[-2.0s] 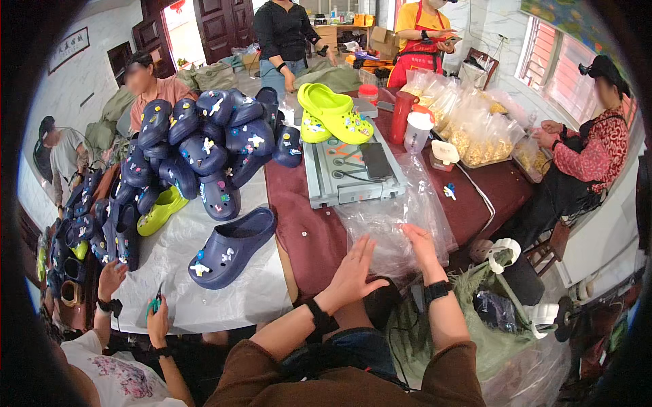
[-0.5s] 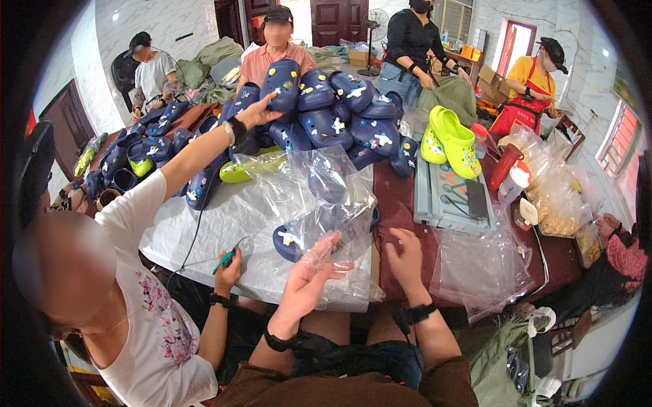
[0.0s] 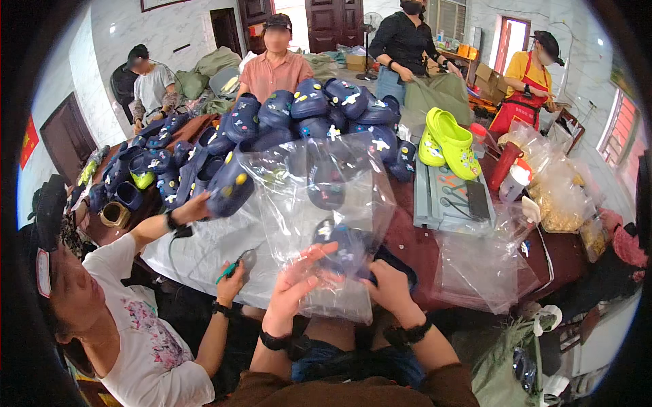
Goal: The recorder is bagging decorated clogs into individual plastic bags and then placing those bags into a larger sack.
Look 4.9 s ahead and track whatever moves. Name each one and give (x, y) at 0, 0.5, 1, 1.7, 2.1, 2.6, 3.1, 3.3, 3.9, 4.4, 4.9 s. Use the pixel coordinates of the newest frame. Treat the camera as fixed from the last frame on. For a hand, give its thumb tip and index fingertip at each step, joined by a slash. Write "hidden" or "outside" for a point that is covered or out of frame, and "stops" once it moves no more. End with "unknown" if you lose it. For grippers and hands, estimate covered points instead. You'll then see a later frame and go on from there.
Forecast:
clear plastic bag: (321, 214) (331, 236) (331, 240) (332, 221) (344, 232) (351, 234) (351, 235) (357, 238) (379, 240) (371, 221) (350, 219)
navy clog with white charms: (359, 256) (436, 258) (410, 267) (428, 265) (420, 267) (399, 270) (401, 270) (404, 270) (406, 309) (403, 307) (374, 283)
left hand: (317, 283)/(321, 246) (335, 264)/(330, 256) (329, 264)/(327, 257) (375, 260)/(378, 240) (367, 286)/(363, 255) (373, 290)/(363, 263) (354, 294)/(356, 277) (355, 290)/(355, 277) (359, 277)/(360, 272) (370, 277)/(374, 262) (379, 299)/(390, 284)
right hand: (361, 282)/(370, 270) (435, 296)/(443, 298) (414, 298)/(425, 299) (426, 301)/(432, 302) (420, 305)/(429, 307) (396, 299)/(408, 291) (404, 314)/(412, 302) (409, 316)/(417, 307) (437, 355)/(435, 344) (428, 330)/(416, 325) (413, 299)/(390, 298)

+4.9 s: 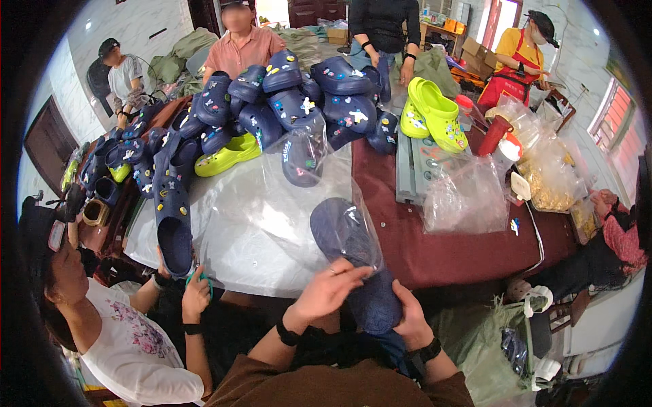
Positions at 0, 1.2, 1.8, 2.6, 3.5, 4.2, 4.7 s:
clear plastic bag: (324, 198) (355, 231) (363, 215) (369, 203) (364, 203) (367, 193) (368, 203)
navy clog with white charms: (354, 265) (370, 243) (380, 217) (385, 208) (375, 216) (375, 202) (375, 202)
navy clog with Alice lettering: (303, 159) (303, 159) (303, 159) (301, 166) (338, 315) (383, 299) (386, 275)
left hand: (359, 284)/(369, 268) (331, 283)/(323, 251) (324, 275)/(324, 245) (313, 180)/(303, 183) (313, 293)/(318, 262) (324, 261)/(314, 236) (340, 267)/(337, 244)
right hand: (397, 282)/(372, 281) (369, 273)/(372, 262) (385, 256)/(395, 245) (391, 251)/(398, 242) (386, 258)/(396, 249) (428, 326)/(425, 298) (419, 302)/(424, 277)

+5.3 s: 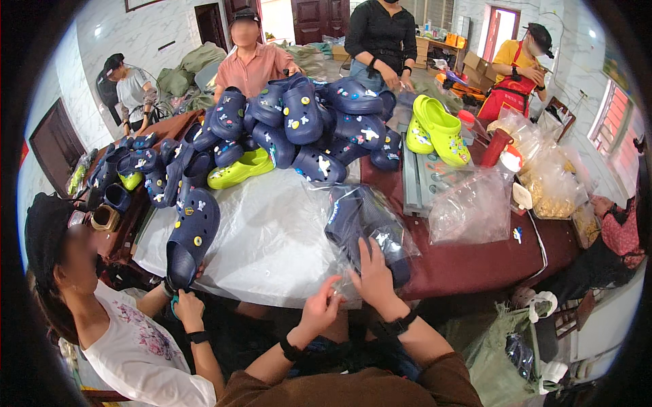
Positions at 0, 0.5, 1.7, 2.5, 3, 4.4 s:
clear plastic bag: (362, 234) (363, 241) (566, 310) (533, 352) (520, 348) (523, 349)
navy clog with white charms: (384, 232) (387, 231) (585, 307) hidden hidden hidden
navy clog with Alice lettering: (348, 232) (349, 232) (563, 308) (532, 351) (521, 348) hidden
left hand: (339, 296)/(337, 276) (340, 303)/(345, 286) (459, 368)/(482, 342) (490, 381)/(493, 383) (481, 384)/(502, 377) (439, 291)/(448, 270)
right hand: (351, 269)/(363, 240) (382, 257)/(408, 228) (563, 357)/(588, 331) (519, 377)/(523, 352) (484, 372)/(489, 355) (449, 266)/(452, 262)

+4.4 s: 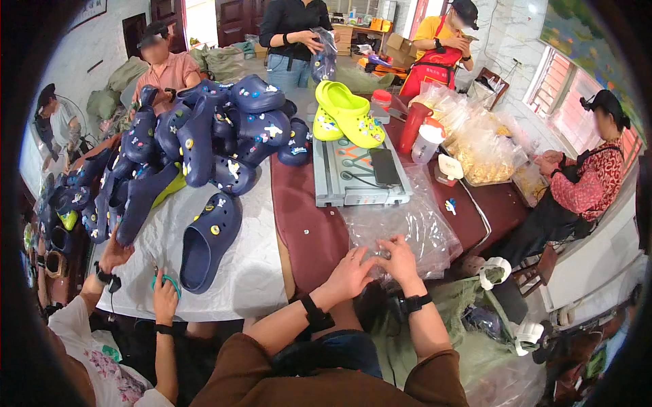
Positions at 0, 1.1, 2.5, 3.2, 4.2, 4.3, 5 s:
clear plastic bag: (397, 229) (359, 247) (216, 234) (220, 229) (280, 245) (279, 248) (273, 246)
navy clog with yellow charms: (209, 241) (209, 241) (259, 255) (310, 248) (333, 255) (335, 256) (317, 272)
left hand: (371, 280)/(376, 257) (363, 276)/(362, 255) (173, 286)/(191, 278) (192, 252)/(216, 248) (299, 274)/(289, 244) (289, 285)/(280, 247) (292, 274)/(277, 244)
right hand: (378, 251)/(381, 247) (362, 278)/(363, 272) (273, 300)/(291, 278) (326, 292)/(332, 278) (352, 283)/(334, 280) (349, 283)/(332, 281) (358, 310)/(339, 306)

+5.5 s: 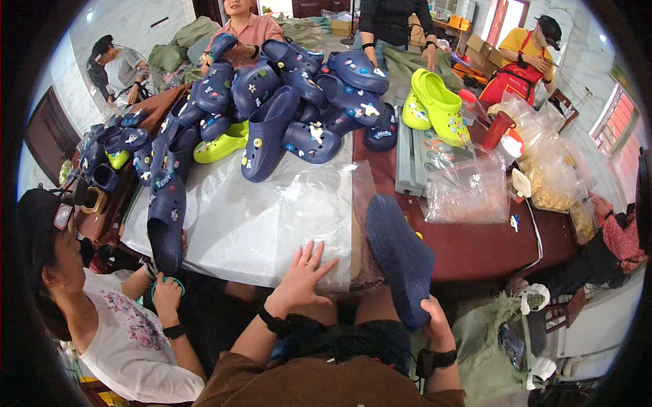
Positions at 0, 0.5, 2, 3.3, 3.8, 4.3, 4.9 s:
clear plastic bag: (331, 226) (343, 223) (334, 188) (353, 213) (347, 205) (345, 189) (351, 182)
navy clog with yellow charms: (400, 259) (395, 275) (372, 263) (356, 219) (369, 195) stops
navy clog with yellow charms: (268, 134) (268, 134) (268, 134) (268, 134) (268, 134) (266, 134) (259, 153)
left hand: (330, 294)/(338, 260) (343, 265)/(342, 244) (323, 240)/(329, 218) (320, 275)/(323, 253) (305, 258)/(312, 244) (263, 171)/(245, 179) (232, 198)/(226, 192)
right hand: (423, 301)/(407, 291) (432, 329)/(412, 309) (424, 287)/(383, 293) (348, 269)/(369, 253) (358, 237)/(376, 230) (368, 240)/(390, 225) (371, 248)/(390, 232)

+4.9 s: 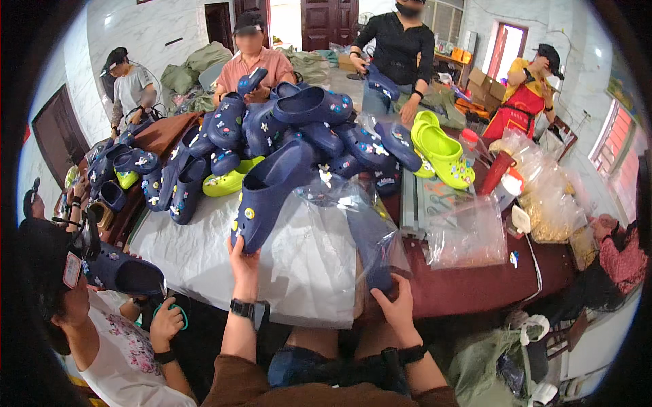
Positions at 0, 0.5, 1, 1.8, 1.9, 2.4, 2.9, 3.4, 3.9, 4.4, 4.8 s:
clear plastic bag: (357, 229) (365, 234) (362, 228) (369, 244) (368, 243) (357, 240) (360, 244) (349, 248) (339, 261) (341, 255) (351, 250)
navy clog with yellow charms: (371, 239) (372, 230) (370, 225) (370, 225) (370, 225) (370, 225) (374, 236) (373, 238) (360, 253) (359, 246) (372, 246)
navy clog with yellow charms: (269, 195) (358, 313) (403, 310) (398, 304) (394, 300) (372, 276) (346, 249) (346, 255) (323, 263) (324, 256) (339, 250)
left hand: (239, 236)/(234, 229) (316, 276)/(320, 255) (342, 284)/(335, 254) (351, 298)/(351, 294) (352, 299)/(352, 295) (343, 298)/(344, 293) (338, 305)/(338, 302) (325, 308)/(326, 307) (320, 327)/(307, 295) (337, 321)/(326, 301) (333, 312)/(321, 312)
right hand: (374, 290)/(393, 275) (394, 298)/(397, 289) (444, 344)/(444, 323) (433, 333)/(439, 313) (428, 330)/(435, 309) (408, 314)/(418, 292) (358, 293)/(372, 270) (365, 305)/(387, 251) (339, 324)/(357, 290) (355, 302)/(362, 285) (346, 307)/(361, 298)

